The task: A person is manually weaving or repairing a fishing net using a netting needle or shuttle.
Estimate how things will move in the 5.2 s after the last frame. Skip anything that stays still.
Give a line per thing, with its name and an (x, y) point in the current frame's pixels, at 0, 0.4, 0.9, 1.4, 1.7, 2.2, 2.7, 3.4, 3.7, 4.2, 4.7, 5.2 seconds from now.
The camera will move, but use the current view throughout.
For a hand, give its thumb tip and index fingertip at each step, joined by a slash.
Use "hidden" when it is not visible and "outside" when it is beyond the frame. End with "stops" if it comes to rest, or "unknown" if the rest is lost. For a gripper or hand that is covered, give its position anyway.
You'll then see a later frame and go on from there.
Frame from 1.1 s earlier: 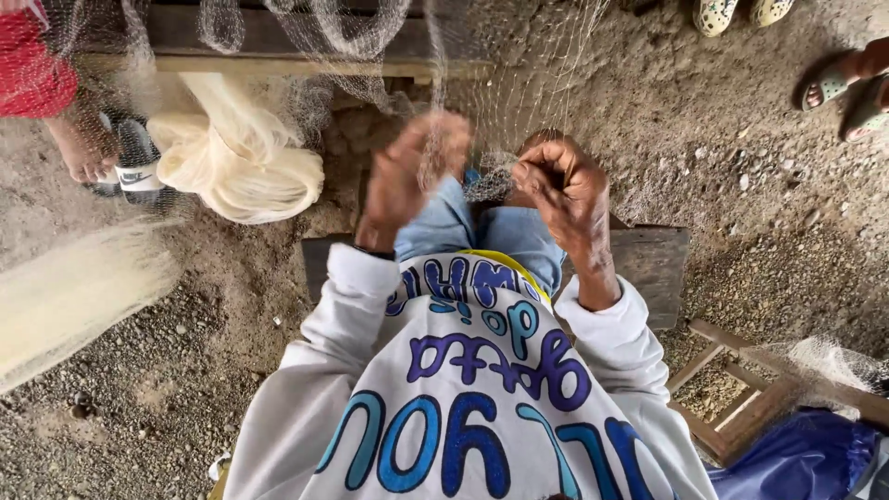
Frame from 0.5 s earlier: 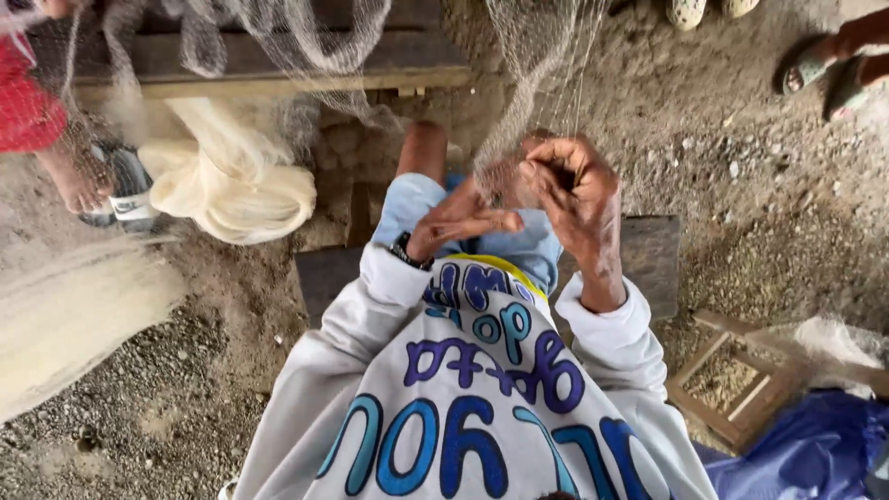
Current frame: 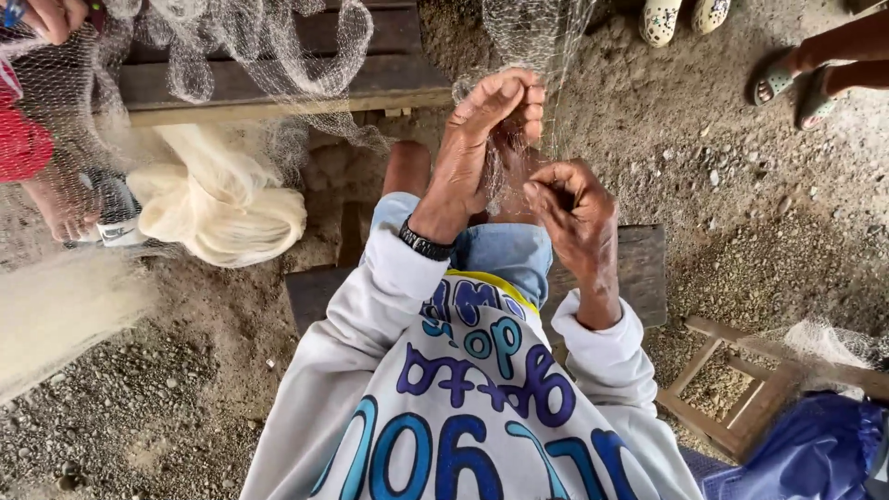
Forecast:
translucent mesh fishing net: (528, 62) (486, 73) (471, 59) (455, 48) (378, 41) (397, 36) (418, 46) (435, 45) (426, 43) (423, 48) (399, 57) (403, 59)
slender wooden netting needle: hidden hidden (575, 216) (733, 196) (704, 215) (690, 229) (680, 223) (685, 221) (682, 220) (678, 210) (654, 98) (578, 17)
left hand: (521, 94)/(537, 81) (480, 102)/(489, 98) (463, 108)/(488, 97) (464, 107)/(495, 98) (395, 95)/(412, 86) (398, 91)/(411, 67) (426, 102)/(440, 68) (442, 104)/(459, 72) (435, 101)/(450, 68) (423, 102)/(440, 74) (401, 122)/(418, 96) (399, 126)/(418, 102)
right hand: (530, 186)/(541, 176) (527, 177)/(535, 177) (599, 173)/(568, 161) (825, 220)/(798, 183) (747, 195)/(707, 177) (702, 225)/(701, 211) (696, 216)/(693, 208) (699, 212)/(698, 204) (697, 209)/(697, 203) (688, 201)/(690, 191) (619, 81)/(628, 84) (517, 47)/(509, 48)

